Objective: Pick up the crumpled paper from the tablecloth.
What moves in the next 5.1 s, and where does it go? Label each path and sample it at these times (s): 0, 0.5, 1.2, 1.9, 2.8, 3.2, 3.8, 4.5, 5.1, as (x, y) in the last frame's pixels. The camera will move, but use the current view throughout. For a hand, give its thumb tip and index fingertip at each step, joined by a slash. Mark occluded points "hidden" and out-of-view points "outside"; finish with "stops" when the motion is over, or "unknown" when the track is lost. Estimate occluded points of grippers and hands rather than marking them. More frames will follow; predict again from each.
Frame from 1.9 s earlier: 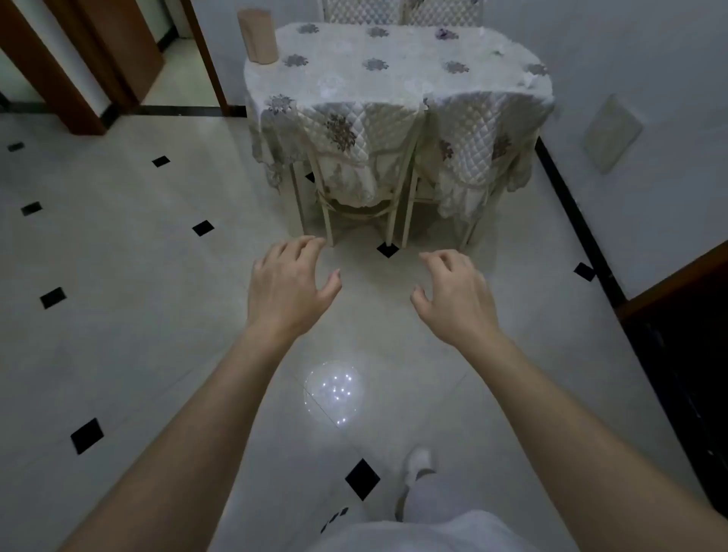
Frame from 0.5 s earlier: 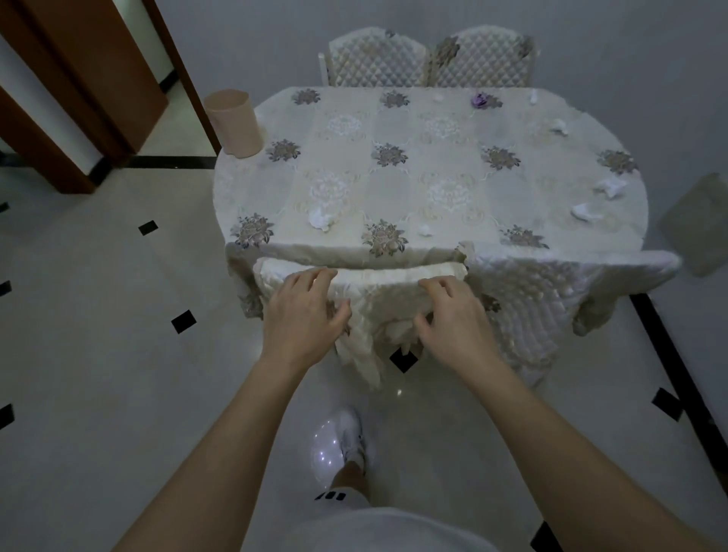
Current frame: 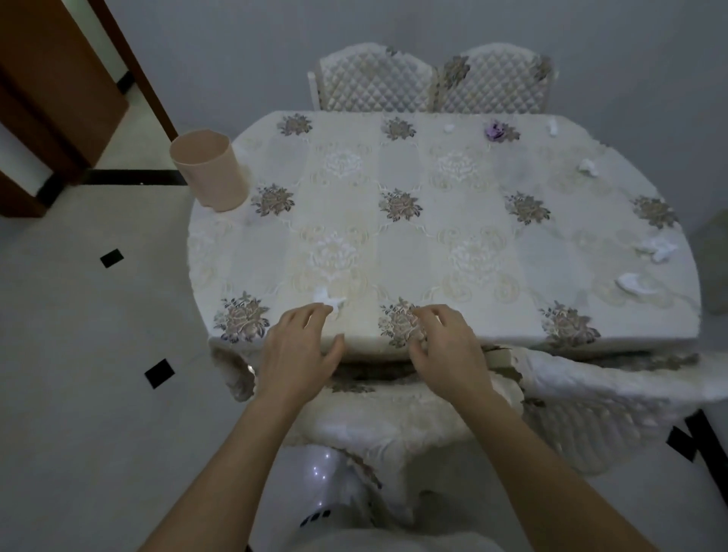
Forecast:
large crumpled white paper: (329, 299) (329, 299) (341, 301) (356, 282) (295, 275) (142, 383) outside outside outside
small white paper wad: (454, 314) (454, 314) (452, 311) (462, 275) (419, 258) (288, 300) (144, 382) outside outside
left hand: (337, 337)/(327, 313) (327, 309)/(318, 291) (341, 313)/(334, 301) (362, 284)/(355, 281) (305, 279)/(297, 276) (158, 381)/(150, 390) outside outside outside
right hand: (418, 340)/(417, 318) (461, 312)/(464, 294) (450, 317)/(452, 307) (462, 273)/(459, 281) (418, 258)/(417, 256) (288, 300)/(288, 304) (143, 383)/(152, 386) outside outside

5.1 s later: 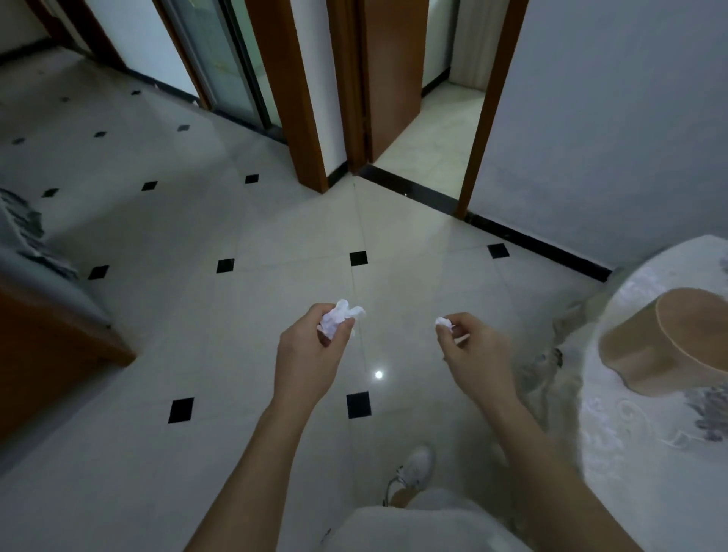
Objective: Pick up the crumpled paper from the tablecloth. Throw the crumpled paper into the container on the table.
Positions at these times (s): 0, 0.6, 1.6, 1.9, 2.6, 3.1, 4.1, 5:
large crumpled white paper: (339, 318) (441, 218) (683, 296) (695, 328) (679, 360) (679, 360) (679, 360) hidden
small white paper wad: (444, 323) (537, 222) outside outside hidden hidden hidden hidden
left hand: (347, 320)/(344, 319) (462, 195)/(459, 192) (708, 243)/(707, 238) (723, 282)/(719, 273) outside outside outside unknown
right hand: (442, 322)/(440, 330) (537, 219)/(532, 228) outside/(717, 327) outside outside outside outside unknown

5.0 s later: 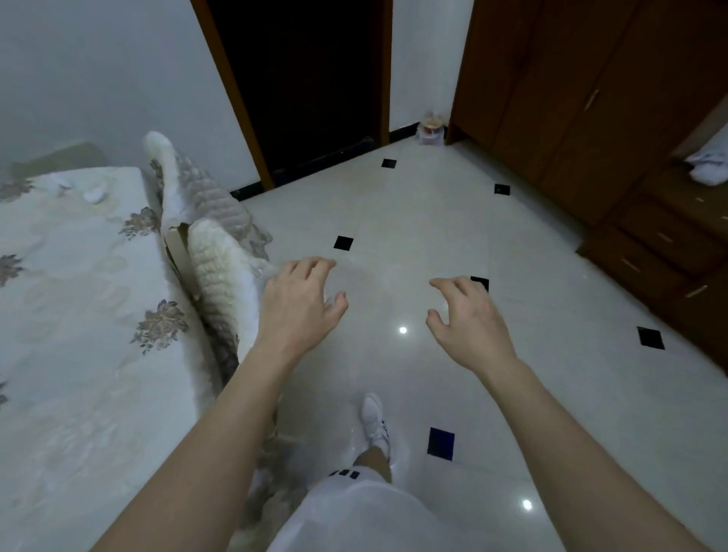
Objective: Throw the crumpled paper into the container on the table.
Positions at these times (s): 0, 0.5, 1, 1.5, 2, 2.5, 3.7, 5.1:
elongated crumpled white paper: (96, 193) (96, 193) (96, 193) (96, 193) (96, 193) (96, 193) (96, 193) (33, 159)
round crumpled white paper: (60, 182) (60, 182) (60, 182) (60, 182) (60, 182) (60, 182) (60, 182) (7, 156)
left hand: (339, 294)/(327, 269) (294, 168)/(283, 157) (271, 120)/(257, 112) (241, 72)/(226, 75) (171, 77)/(156, 78) (90, 81)/(76, 86) (69, 158)/(72, 174) (25, 154)/(35, 158)
right hand: (435, 314)/(437, 288) (375, 171)/(373, 155) (331, 122)/(329, 112) (287, 73)/(281, 66) (217, 75)/(209, 71) (129, 74)/(121, 74) (29, 153)/(16, 165) (16, 157)/(16, 157)

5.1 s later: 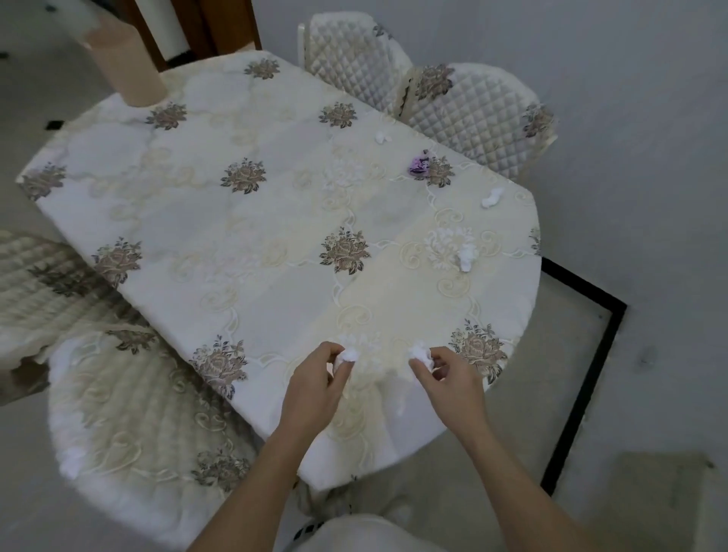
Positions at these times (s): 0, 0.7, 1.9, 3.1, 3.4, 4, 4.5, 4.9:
elongated crumpled white paper: (346, 357) (356, 331) outside outside outside outside outside outside
round crumpled white paper: (422, 357) (454, 330) outside outside outside outside outside outside
left hand: (352, 355)/(350, 363) (362, 332)/(358, 342) outside outside outside outside outside outside
right hand: (413, 364)/(423, 367) (444, 339)/(451, 350) outside outside outside outside outside outside

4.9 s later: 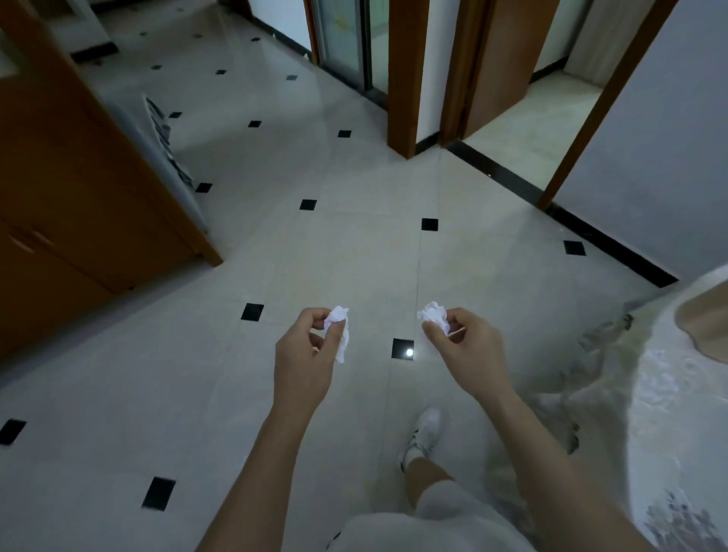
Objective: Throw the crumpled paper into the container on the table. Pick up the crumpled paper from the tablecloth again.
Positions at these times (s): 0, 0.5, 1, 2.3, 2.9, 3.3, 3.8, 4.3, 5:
elongated crumpled white paper: (338, 328) (430, 170) (496, 108) outside hidden hidden hidden hidden hidden
round crumpled white paper: (433, 318) (500, 182) (555, 136) outside outside outside outside hidden hidden
left hand: (339, 319)/(340, 327) (434, 159)/(432, 173) (502, 100)/(496, 111) outside outside outside outside outside outside
right hand: (428, 323)/(440, 339) (496, 179)/(502, 193) (549, 134)/(551, 147) outside outside outside outside outside outside

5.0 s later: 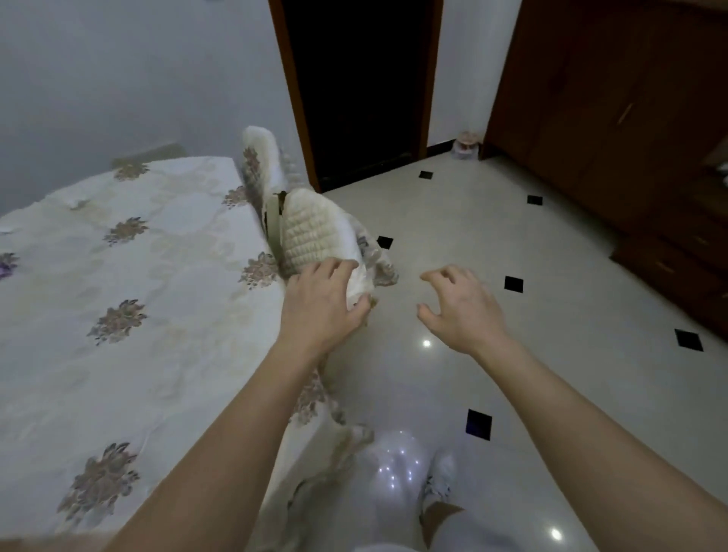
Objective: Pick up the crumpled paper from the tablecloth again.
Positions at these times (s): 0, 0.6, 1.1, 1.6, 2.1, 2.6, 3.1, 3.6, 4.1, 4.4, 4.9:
left hand: (365, 297)/(351, 270) (437, 188)/(420, 179) (403, 127)/(392, 121) (373, 87)/(362, 82) (345, 61)/(334, 62) (289, 69)/(277, 70) (208, 68)/(195, 69) (154, 80)/(141, 87) (83, 93)/(68, 99) (51, 106)/(37, 113) outside
right hand: (421, 306)/(426, 279) (477, 196)/(478, 182) (437, 129)/(438, 120) (400, 92)/(399, 86) (367, 62)/(364, 59) (311, 68)/(304, 67) (231, 62)/(224, 60) (175, 81)/(168, 81) (94, 88)/(84, 91) (60, 102)/(48, 107) outside

